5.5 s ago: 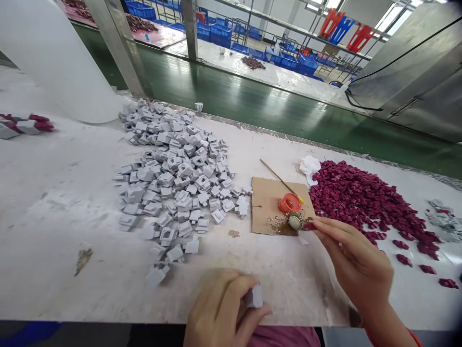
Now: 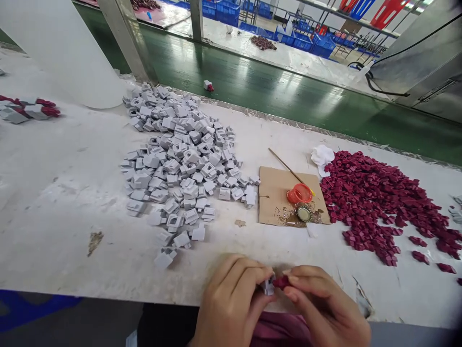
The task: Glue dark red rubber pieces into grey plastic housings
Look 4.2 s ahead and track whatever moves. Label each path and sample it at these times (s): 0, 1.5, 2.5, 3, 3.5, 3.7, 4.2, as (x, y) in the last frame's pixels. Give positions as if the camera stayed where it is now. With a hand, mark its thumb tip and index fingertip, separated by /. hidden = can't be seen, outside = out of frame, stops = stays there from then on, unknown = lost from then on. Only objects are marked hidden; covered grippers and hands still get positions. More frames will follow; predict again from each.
grey plastic housing: (268, 285) (292, 92) (239, 88) stops
dark red rubber piece: (281, 282) hidden (244, 92) stops
grey plastic housing: (165, 258) hidden (170, 268) (213, 270) (252, 272) (271, 273) (269, 275)
dark red rubber piece: hidden hidden hidden (324, 222) (316, 215) (311, 262) (280, 270)
left hand: (268, 290)/(272, 281) (298, 82)/(295, 82) (175, 278)/(177, 264) unknown
right hand: (291, 291)/(290, 287) (366, 260)/(365, 249) unknown

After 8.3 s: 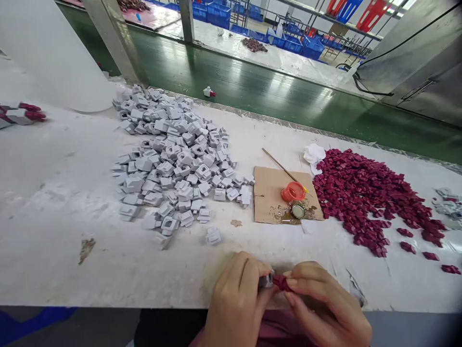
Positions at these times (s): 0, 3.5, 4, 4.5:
grey plastic housing: (266, 280) (248, 95) stops
dark red rubber piece: (281, 282) (254, 98) stops
dark red rubber piece: hidden (353, 235) (306, 210) (314, 252)
right hand: (291, 289)/(288, 286) (348, 242)/(349, 225) (316, 215)/(300, 208) (315, 260)/(313, 248)

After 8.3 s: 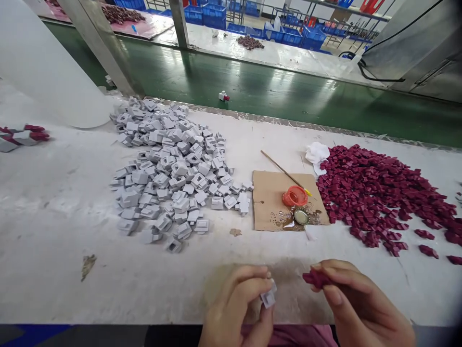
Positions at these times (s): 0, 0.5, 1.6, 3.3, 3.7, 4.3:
grey plastic housing: (269, 293) hidden (248, 290) (255, 96) stops
dark red rubber piece: (315, 279) (320, 271) (260, 289) (261, 93) stops
grey plastic housing: (173, 246) (173, 246) (173, 246) (172, 247) (205, 277) (261, 288)
dark red rubber piece: hidden hidden hidden hidden (333, 223) (317, 222)
right hand: (322, 285)/(322, 279) (324, 279)/(325, 272) (276, 310)/(259, 299) unknown

